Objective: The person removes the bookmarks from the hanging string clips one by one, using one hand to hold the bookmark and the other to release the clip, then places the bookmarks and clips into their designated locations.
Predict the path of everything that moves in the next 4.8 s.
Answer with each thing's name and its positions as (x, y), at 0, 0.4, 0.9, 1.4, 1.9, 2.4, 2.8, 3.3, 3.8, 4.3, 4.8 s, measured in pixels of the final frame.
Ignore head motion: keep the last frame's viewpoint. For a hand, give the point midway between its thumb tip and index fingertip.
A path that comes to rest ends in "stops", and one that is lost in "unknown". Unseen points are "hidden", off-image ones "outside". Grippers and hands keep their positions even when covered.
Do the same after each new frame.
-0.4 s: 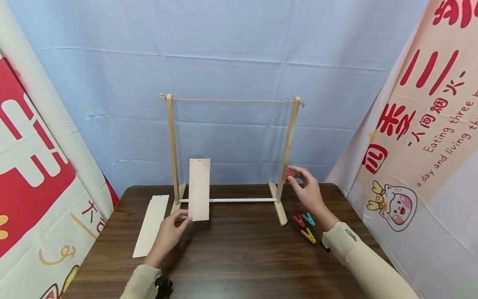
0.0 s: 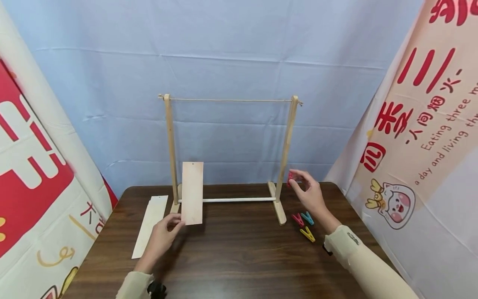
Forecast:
light wooden bookmark: (193, 193) (184, 196) (176, 203) (168, 208) (156, 213) (149, 219) (147, 224) (147, 229) (148, 232) stops
red clothespin clip: (291, 177) (295, 180) (300, 186) (303, 192) (308, 198) (308, 204) (310, 209) (311, 214) (312, 217) (313, 219) (315, 222)
left hand: (191, 219) (182, 223) (173, 231) (165, 237) (153, 240) (145, 245) (141, 248) (139, 252) stops
right hand: (296, 176) (299, 181) (303, 185) (307, 192) (311, 199) (312, 204) (313, 208) (315, 213) (315, 216) (315, 217) (317, 221)

